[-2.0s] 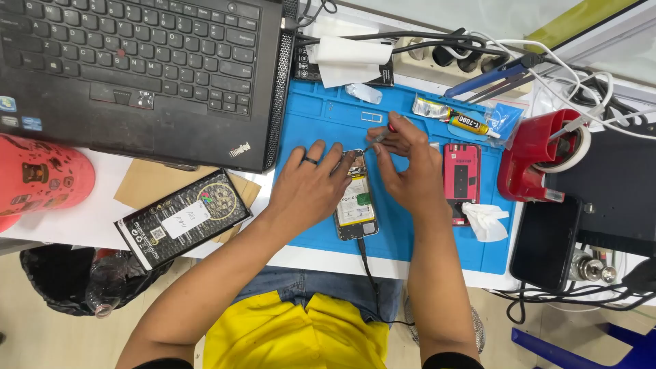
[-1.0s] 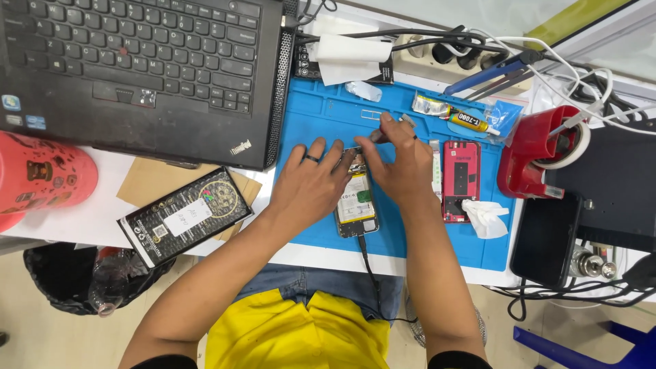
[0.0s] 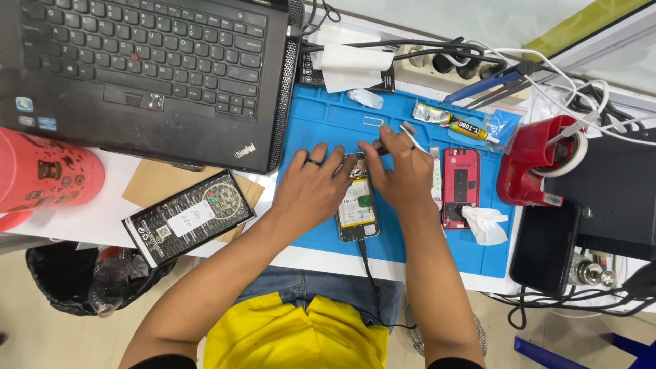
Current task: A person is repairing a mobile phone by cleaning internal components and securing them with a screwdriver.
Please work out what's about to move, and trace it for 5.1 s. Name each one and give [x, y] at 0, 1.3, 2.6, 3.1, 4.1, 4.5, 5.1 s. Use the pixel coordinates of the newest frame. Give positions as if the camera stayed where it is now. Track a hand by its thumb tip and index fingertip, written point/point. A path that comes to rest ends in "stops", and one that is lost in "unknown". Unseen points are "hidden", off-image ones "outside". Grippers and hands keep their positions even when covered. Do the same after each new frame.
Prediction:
silver precision screwdriver with red cap: [377, 147] [403, 119] [386, 121] [380, 124] [369, 143] [375, 135] [376, 135]
left hand: [349, 178]/[351, 158] [347, 177]/[352, 159] [335, 155]/[330, 139] [331, 153]/[335, 148] [335, 160]/[339, 151] [333, 161]/[341, 154] [345, 179]/[349, 166]
right hand: [367, 146]/[382, 127] [399, 121]/[440, 99] [387, 122]/[423, 93] [379, 128]/[414, 95] [365, 147]/[395, 120] [373, 139]/[390, 112] [374, 141]/[384, 110]

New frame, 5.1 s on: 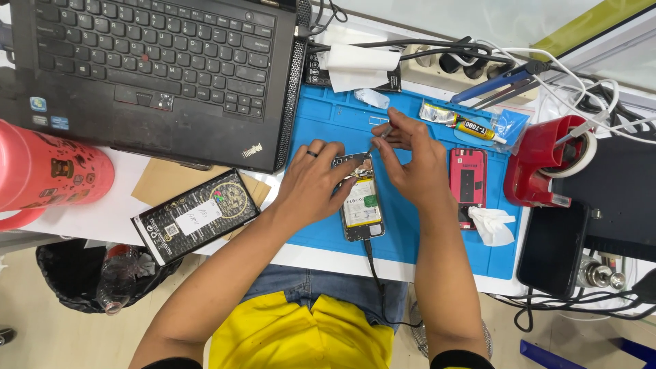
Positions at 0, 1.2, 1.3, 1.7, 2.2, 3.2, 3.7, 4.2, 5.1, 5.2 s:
silver precision screwdriver with red cap: [383, 134] [380, 142] [378, 143] [378, 143] [405, 110] [388, 95] [391, 133] [393, 138] [392, 146] [390, 144]
left hand: [352, 178]/[356, 166] [353, 176]/[357, 167] [354, 177]/[357, 169] [355, 177]/[357, 167] [354, 177]/[357, 167] [352, 177]/[358, 163] [346, 157]/[348, 150] [344, 157]/[345, 155] [353, 174]/[360, 154] [353, 178]/[361, 155]
right hand: [381, 140]/[391, 110] [360, 146]/[382, 119] [371, 144]/[376, 121] [367, 145]/[380, 124] [400, 111]/[438, 82] [388, 97]/[420, 65] [389, 134]/[427, 105] [388, 140]/[428, 113] [383, 148]/[413, 128] [384, 145]/[410, 125]

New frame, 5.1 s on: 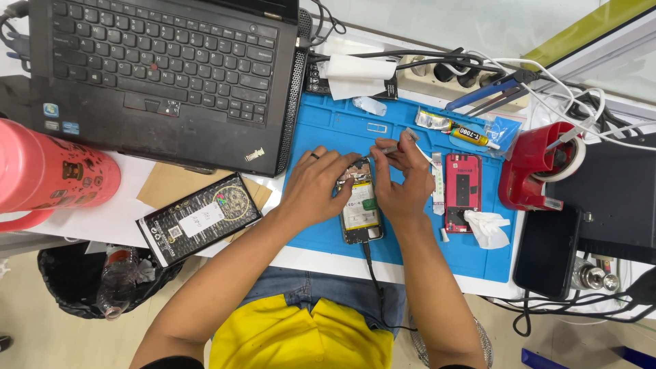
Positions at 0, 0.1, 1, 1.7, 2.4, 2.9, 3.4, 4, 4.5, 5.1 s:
silver precision screwdriver with red cap: [388, 150] [387, 148] [368, 149] [371, 143] [373, 148] [394, 133] [359, 93] [374, 101] [376, 103] [379, 143]
left hand: [351, 178]/[357, 158] [351, 181]/[359, 160] [350, 175]/[354, 160] [350, 176]/[355, 159] [350, 176]/[355, 160] [351, 175]/[355, 160] [351, 173]/[354, 159] [344, 161]/[347, 155] [340, 157]/[344, 152] [339, 153]/[343, 145]
right hand: [379, 152]/[408, 133] [381, 149]/[405, 129] [366, 151]/[371, 128] [366, 148]/[378, 121] [363, 148]/[378, 127] [391, 133]/[425, 108] [362, 96]/[377, 65] [373, 102]/[401, 77] [378, 101]/[402, 83] [385, 136]/[404, 125]

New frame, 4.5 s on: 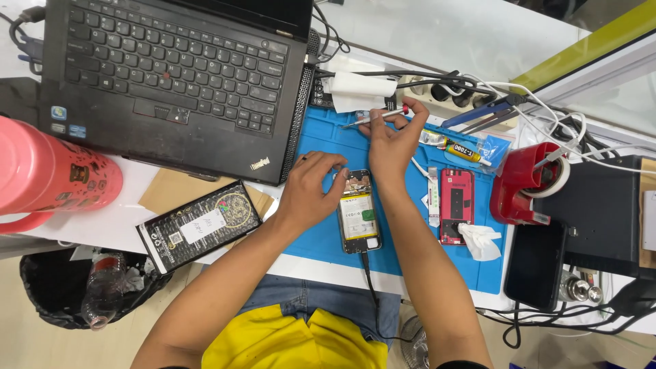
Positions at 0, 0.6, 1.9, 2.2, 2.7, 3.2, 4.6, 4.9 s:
silver precision screwdriver with red cap: [377, 117] [380, 155] [382, 157] [394, 158] [388, 169] [386, 167] [372, 165] [371, 165]
left hand: [344, 168]/[348, 162] [344, 164]/[348, 156] [342, 168]/[346, 165] [344, 168]/[347, 165] [345, 170]/[346, 169] [346, 180]/[355, 175] [343, 182]/[350, 173] [342, 180]/[349, 172]
right hand: [380, 115]/[403, 99] [386, 149]/[403, 139] [392, 155]/[409, 139] [396, 158]/[433, 140] [379, 170]/[414, 157] [381, 167]/[404, 150] [363, 166]/[373, 143] [361, 166]/[374, 144]

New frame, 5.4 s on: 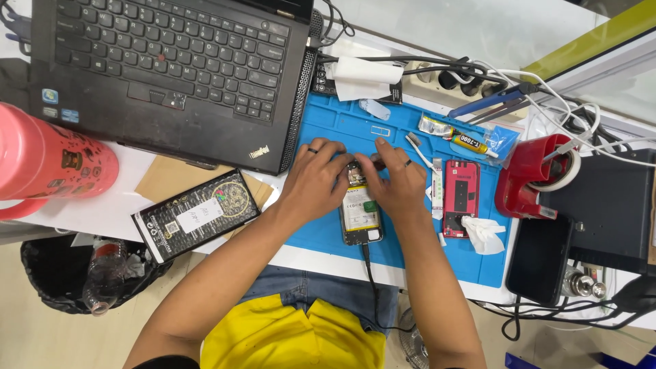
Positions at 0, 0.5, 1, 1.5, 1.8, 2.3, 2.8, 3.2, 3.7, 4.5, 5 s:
left hand: [343, 169]/[351, 160] [344, 169]/[351, 160] [345, 170]/[352, 161] [344, 169]/[353, 160] [344, 168]/[352, 159] [339, 163]/[351, 152] [324, 156]/[343, 152] [333, 162]/[348, 160] [342, 179]/[351, 172] [350, 192]/[355, 175] [354, 193]/[357, 175]

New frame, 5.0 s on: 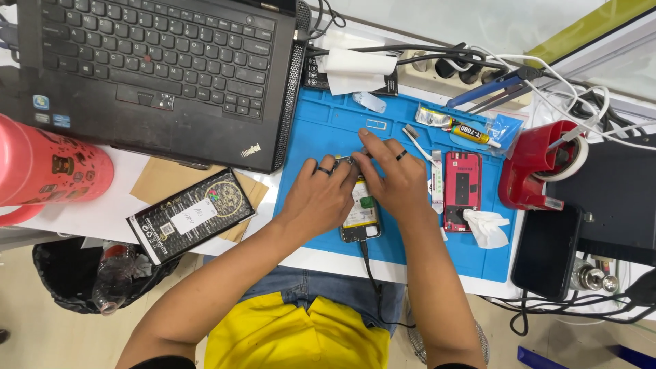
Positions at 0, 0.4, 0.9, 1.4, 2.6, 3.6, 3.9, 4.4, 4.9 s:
silver precision screwdriver with red cap: [363, 151] [359, 148] [361, 148] [364, 147] [384, 98] [373, 98] [374, 126] [378, 134] [393, 142]
left hand: [349, 189]/[351, 170] [350, 195]/[346, 177] [350, 195]/[343, 179] [338, 182]/[346, 164] [319, 151]/[332, 135] [320, 149]/[331, 138] [332, 148]/[333, 137] [334, 150]/[337, 148] [337, 152]/[340, 151]
right hand: [359, 154]/[361, 129] [350, 154]/[356, 126] [355, 151]/[357, 130] [365, 154]/[364, 128] [381, 106]/[413, 70] [373, 104]/[400, 72] [380, 124]/[401, 104] [375, 134]/[409, 107] [390, 146]/[436, 120]

